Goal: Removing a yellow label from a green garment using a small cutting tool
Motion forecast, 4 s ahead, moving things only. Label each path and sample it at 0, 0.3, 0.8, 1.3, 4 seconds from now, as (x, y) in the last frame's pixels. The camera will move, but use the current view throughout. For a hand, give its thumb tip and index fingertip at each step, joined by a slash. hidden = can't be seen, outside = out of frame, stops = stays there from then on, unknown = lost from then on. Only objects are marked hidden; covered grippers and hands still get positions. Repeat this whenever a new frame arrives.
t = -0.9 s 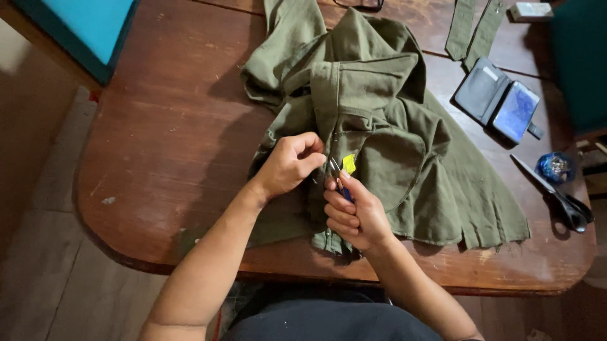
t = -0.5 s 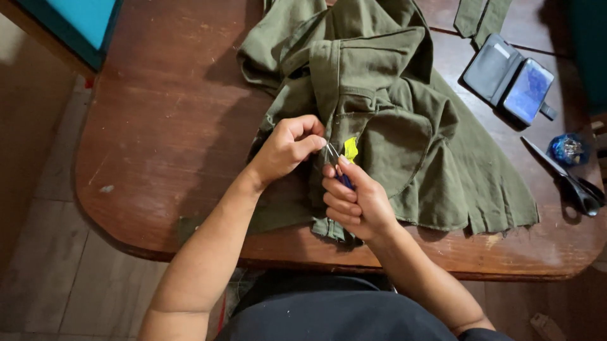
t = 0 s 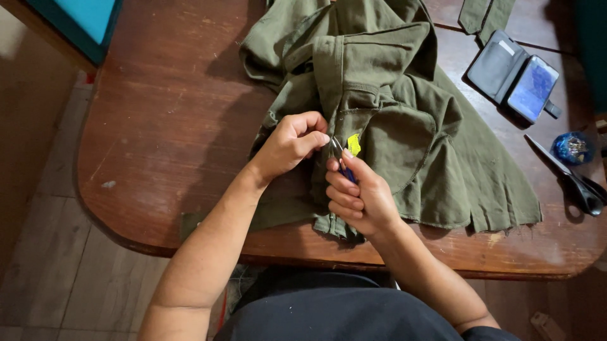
blue-handled thread snips: (343, 165) (340, 163) (343, 162) (341, 156) (580, 109)
olive green garment: (373, 112) (373, 111) (374, 112) (373, 110) (499, 25)
left hand: (325, 139)/(327, 142) (327, 138)/(328, 142) (326, 135)/(326, 139) (322, 134)/(320, 136) (440, 71)/(450, 111)
right hand: (347, 151)/(334, 164) (343, 150)/(330, 163) (346, 148)/(335, 159) (344, 143)/(331, 155) (576, 147)/(586, 106)

